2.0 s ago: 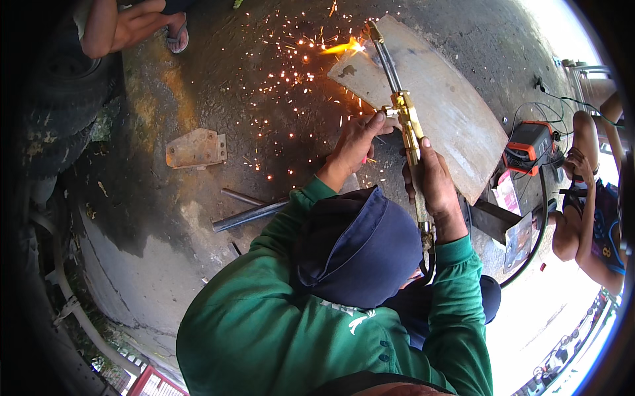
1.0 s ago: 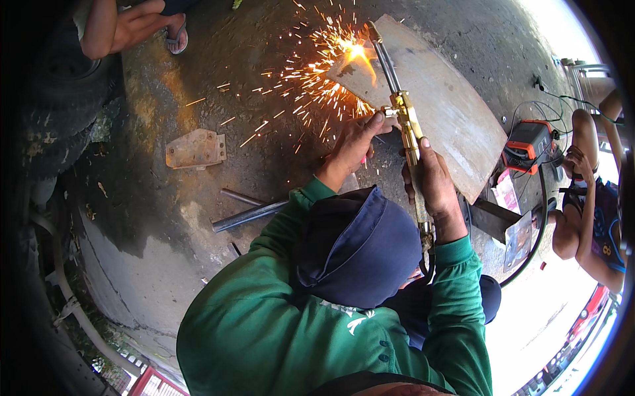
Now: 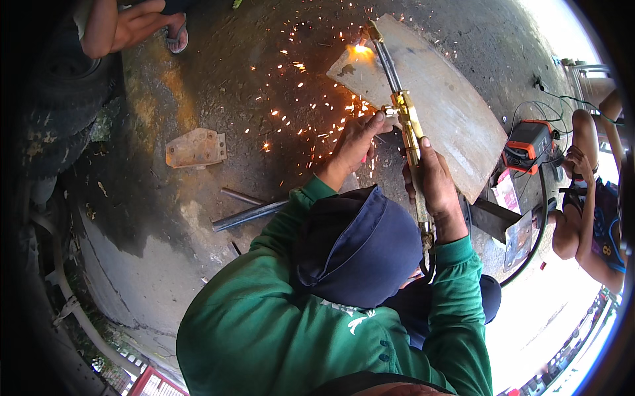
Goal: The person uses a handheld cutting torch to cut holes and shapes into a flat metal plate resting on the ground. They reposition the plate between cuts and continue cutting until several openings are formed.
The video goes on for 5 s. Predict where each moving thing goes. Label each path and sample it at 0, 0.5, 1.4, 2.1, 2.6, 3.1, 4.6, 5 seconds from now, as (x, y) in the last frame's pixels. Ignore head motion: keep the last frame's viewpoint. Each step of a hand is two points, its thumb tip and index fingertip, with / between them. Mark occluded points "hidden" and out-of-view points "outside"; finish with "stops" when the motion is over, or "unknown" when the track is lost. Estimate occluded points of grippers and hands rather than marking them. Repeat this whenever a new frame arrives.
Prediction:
brass cutting torch: (411, 127) (411, 127) (412, 126) (411, 125) (422, 121) (456, 120) (488, 133) (502, 132)
small yellow lighter: hidden hidden hidden hidden (365, 137) (371, 140) hidden (504, 293)
left hand: (378, 114)/(390, 121) (378, 114)/(389, 120) (380, 113)/(390, 122) (379, 112)/(390, 122) (387, 136)/(388, 140) (386, 141)/(390, 137) (479, 345)/(470, 321) (500, 322)/(503, 310)
right hand: (427, 136)/(401, 155) (426, 137)/(402, 156) (427, 136)/(402, 154) (425, 134)/(401, 152) (428, 143)/(418, 152) (451, 145)/(445, 147) (460, 160)/(469, 154) (473, 159)/(476, 155)

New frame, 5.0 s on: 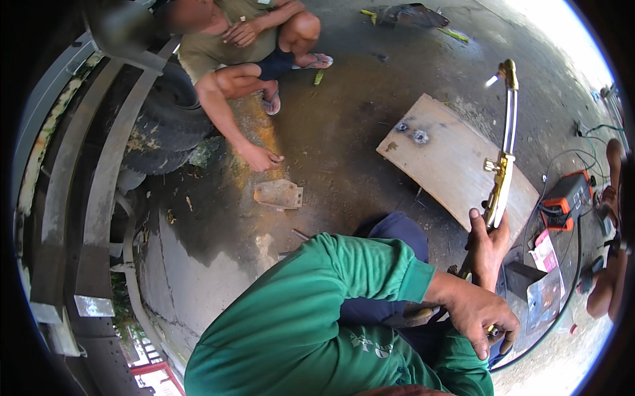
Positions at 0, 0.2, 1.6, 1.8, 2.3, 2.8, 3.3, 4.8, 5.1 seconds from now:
brass cutting torch: (502, 182) (505, 182) (502, 182) (502, 181) (506, 182) (435, 185) (437, 187) (434, 180) (433, 180)
left hand: (482, 360)/(492, 352) (482, 356)/(478, 349) (462, 372)/(471, 362) (460, 372)/(470, 365) (492, 277)/(486, 276) (412, 182)/(424, 197) (409, 180)/(423, 189) (409, 174)/(421, 191) (409, 174)/(420, 192)
right hand: (472, 210)/(482, 208) (475, 208)/(484, 207) (472, 207)/(483, 206) (472, 207)/(483, 206) (501, 209)/(485, 207) (441, 198)/(428, 214) (444, 197)/(428, 209) (441, 189)/(429, 208) (440, 189)/(429, 207)

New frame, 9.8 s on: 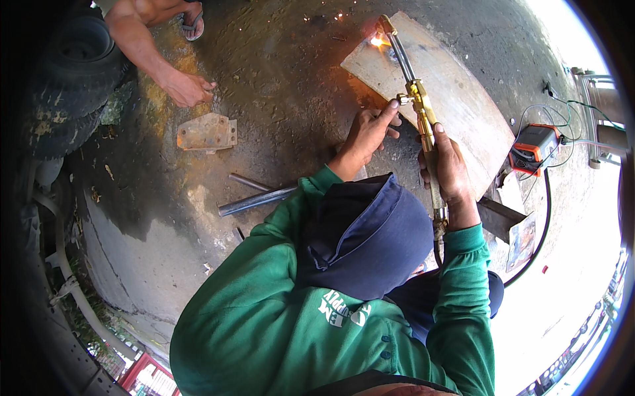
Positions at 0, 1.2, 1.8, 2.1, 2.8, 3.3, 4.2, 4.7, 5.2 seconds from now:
brass cutting torch: (424, 111) (422, 110) (424, 111) (424, 111) (425, 112) (426, 112) (424, 112) (423, 110) (467, 115)
left hand: (394, 103)/(397, 119) (394, 102)/(396, 119) (394, 103)/(396, 120) (394, 103)/(398, 119) (395, 103)/(397, 119) (395, 103)/(397, 118) (394, 103)/(398, 119) (392, 101)/(398, 118) (375, 166)/(372, 165)
right hand: (440, 123)/(418, 142) (438, 123)/(418, 140) (439, 124)/(418, 142) (439, 123)/(418, 142) (441, 125)/(419, 145) (441, 125)/(419, 145) (441, 125)/(417, 143) (441, 123)/(417, 142) (442, 141)/(448, 139)

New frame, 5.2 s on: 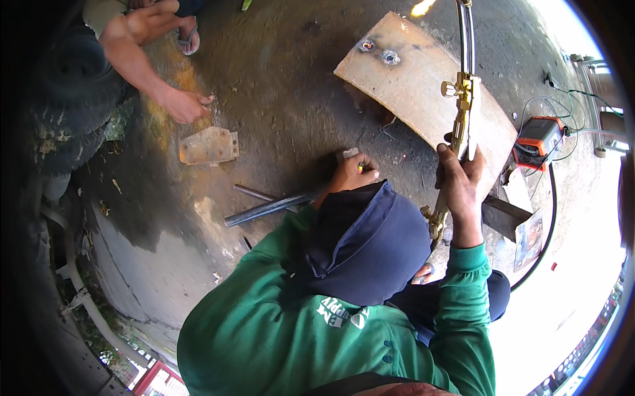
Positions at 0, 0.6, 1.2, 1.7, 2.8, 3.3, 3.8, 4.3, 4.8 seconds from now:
brass cutting torch: (464, 116) (469, 118) (480, 114) (452, 124) (419, 121) (500, 132) (502, 133) (507, 135) (520, 141)
small yellow lighter: (360, 166) (346, 173) (352, 172) hidden hidden hidden (388, 143) hidden hidden
left hand: (377, 171)/(373, 170) (361, 169)/(354, 169) (364, 168)/(357, 167) (389, 124)/(395, 136) (392, 109)/(398, 123) (406, 148)/(399, 157) (407, 148)/(401, 155) (414, 168)/(414, 175) (423, 170)/(421, 170)
right hand: (440, 143)/(447, 141) (486, 143)/(456, 132) (494, 139)/(464, 129) (460, 145)/(438, 143) (440, 134)/(410, 149) (516, 153)/(480, 150) (518, 152)/(484, 146) (525, 156)/(492, 148) (536, 168)/(502, 154)

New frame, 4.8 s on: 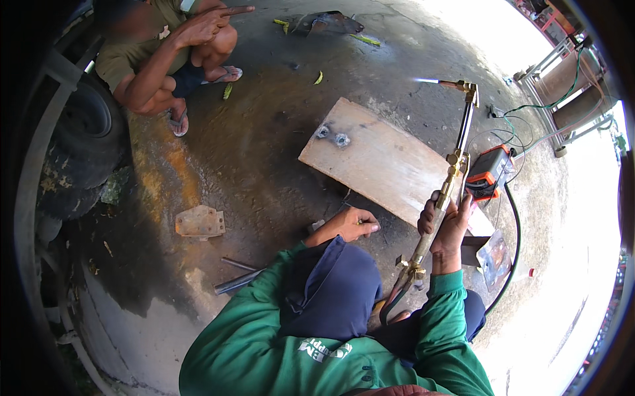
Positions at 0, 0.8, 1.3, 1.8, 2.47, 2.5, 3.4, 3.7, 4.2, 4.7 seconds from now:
brass cutting torch: (450, 179) (455, 183) (453, 181) (454, 181) (452, 172) (452, 172) (457, 172) (457, 173) (470, 152) (458, 159)
small yellow lighter: hidden hidden hidden hidden hidden hidden hidden hidden (340, 184) (325, 201)
left hand: (377, 227)/(376, 228) (373, 232)/(373, 232) (373, 232)/(372, 232) (375, 232)/(373, 233) (368, 231)/(367, 230) (367, 229)/(367, 228) (368, 225)/(360, 231) (363, 218)/(358, 229) (351, 186)/(353, 190) (351, 206)/(334, 210)
right hand: (471, 195)/(436, 196) (471, 200)/(439, 199) (470, 200)/(436, 200) (471, 199)/(436, 196) (455, 190)/(434, 188) (453, 189)/(435, 187) (438, 191)/(438, 187) (438, 190)/(438, 186) (455, 171)/(459, 172) (457, 170)/(444, 184)

